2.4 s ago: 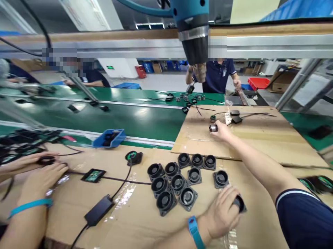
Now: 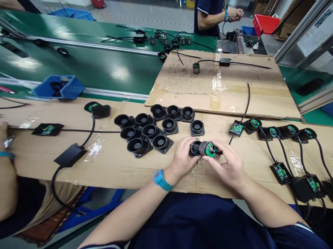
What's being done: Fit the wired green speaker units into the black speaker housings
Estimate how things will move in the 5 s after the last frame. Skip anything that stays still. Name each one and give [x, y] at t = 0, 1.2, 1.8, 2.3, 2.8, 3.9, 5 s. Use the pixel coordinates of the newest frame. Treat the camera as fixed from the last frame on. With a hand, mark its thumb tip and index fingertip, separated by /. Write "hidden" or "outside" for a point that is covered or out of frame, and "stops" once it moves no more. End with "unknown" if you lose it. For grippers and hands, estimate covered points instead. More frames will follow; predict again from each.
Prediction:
black speaker housing: [196, 148] [208, 150] [209, 148] [215, 151] [232, 142] [245, 123] [245, 123]
black speaker housing: [197, 127] [197, 127] [197, 127] [197, 127] [197, 127] [204, 136] [197, 136]
wired green speaker unit: [208, 149] [211, 150] [211, 148] [213, 149] [244, 141] [246, 121] [246, 121]
wired green speaker unit: [196, 68] [196, 68] [196, 68] [196, 68] [196, 68] [196, 68] [229, 127]
left hand: [202, 153]/[197, 141] [189, 167]/[187, 136] [192, 169]/[191, 140] [206, 158]/[208, 143] [226, 144]/[227, 131] [201, 139]/[205, 136] [205, 142]/[196, 131]
right hand: [206, 156]/[210, 140] [199, 158]/[201, 146] [204, 154]/[203, 144] [244, 144]/[234, 136] [263, 200]/[264, 184] [218, 84]/[214, 74] [230, 127]/[230, 117]

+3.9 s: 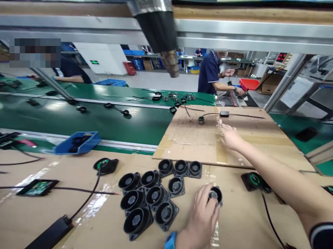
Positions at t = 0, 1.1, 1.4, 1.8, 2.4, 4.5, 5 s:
black speaker housing: [215, 196] [207, 196] [205, 197] [210, 208] [206, 219] [203, 227] outside
wired green speaker unit: [201, 120] [248, 204] [228, 206] [219, 213] [211, 221] [205, 226] outside
left hand: [213, 205]/[218, 201] [217, 209]/[206, 192] [212, 208]/[207, 191] [215, 217]/[215, 198] [209, 227]/[210, 206] [210, 243]/[208, 218] outside
right hand: [222, 137]/[218, 128] [250, 210]/[246, 188] [228, 215]/[228, 190] [216, 222]/[217, 199] [209, 230]/[209, 206] [214, 213]/[218, 203] outside

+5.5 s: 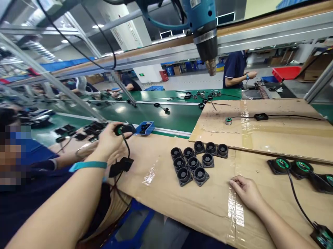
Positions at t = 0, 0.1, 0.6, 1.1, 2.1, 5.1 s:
black speaker housing: [125, 131] [144, 132] [161, 139] stops
black speaker housing: [222, 151] [222, 151] [222, 151] [223, 149] [237, 177] [235, 174]
wired green speaker unit: [119, 130] [140, 132] [159, 137] stops
wired green speaker unit: [228, 121] [228, 121] [228, 121] [242, 131] [240, 177] [236, 173]
left hand: [132, 130]/[122, 125] [147, 135]/[141, 129] [161, 137]/[162, 131] [226, 155]/[226, 144] [238, 181]/[238, 169] [223, 171]/[223, 164]
right hand: [231, 180]/[230, 184] [231, 181]/[230, 185] [230, 124]/[233, 116] [237, 135]/[241, 130] [239, 182]/[241, 169] [235, 180]/[236, 170]

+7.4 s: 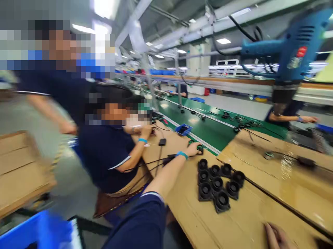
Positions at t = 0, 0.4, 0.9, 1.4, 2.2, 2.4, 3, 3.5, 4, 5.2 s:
black speaker housing: [238, 178] [238, 178] [249, 201] [263, 232] [257, 214] [253, 214] [248, 213] [255, 225] [255, 227] [264, 231]
wired green speaker unit: [269, 155] [269, 155] [269, 155] [269, 155] [284, 218] [280, 241] [278, 240] [278, 236] [269, 232] [268, 228]
left hand: [205, 148]/[202, 147] [207, 150]/[207, 146] [255, 193]/[256, 191] outside/[263, 220] [261, 226]/[259, 206] [259, 227]/[256, 207] [259, 227]/[254, 203] [264, 237]/[268, 222] [263, 237]/[261, 217] outside/[267, 216]

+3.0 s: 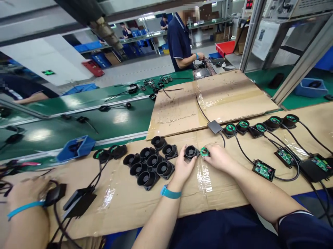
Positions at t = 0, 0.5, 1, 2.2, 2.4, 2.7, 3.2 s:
black speaker housing: [190, 153] [195, 156] [196, 156] [199, 154] [199, 152] [183, 158] outside
wired green speaker unit: [204, 152] [198, 153] [197, 155] [196, 153] [197, 151] [177, 160] outside
left hand: [196, 156]/[187, 144] [198, 159]/[195, 149] [199, 159]/[194, 149] [205, 162]/[195, 146] [204, 159]/[196, 147] [186, 163]/[177, 151] outside
right hand: [204, 155]/[204, 152] [195, 159]/[196, 150] [195, 163]/[193, 153] [203, 147]/[207, 143] [203, 146]/[207, 146] [202, 153]/[202, 146] [199, 147]/[200, 145]

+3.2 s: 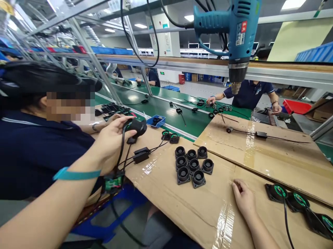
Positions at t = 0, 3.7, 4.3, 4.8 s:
black speaker housing: [136, 128] [184, 141] stops
black speaker housing: [208, 166] [224, 175] stops
wired green speaker unit: [129, 125] [183, 138] stops
wired green speaker unit: [229, 129] [235, 196] [249, 201] [242, 196]
left hand: [140, 131]/[136, 119] [230, 183]/[226, 170] stops
right hand: [234, 184]/[234, 182] [234, 194]/[238, 187] [230, 209]/[234, 193] [229, 209]/[231, 196]

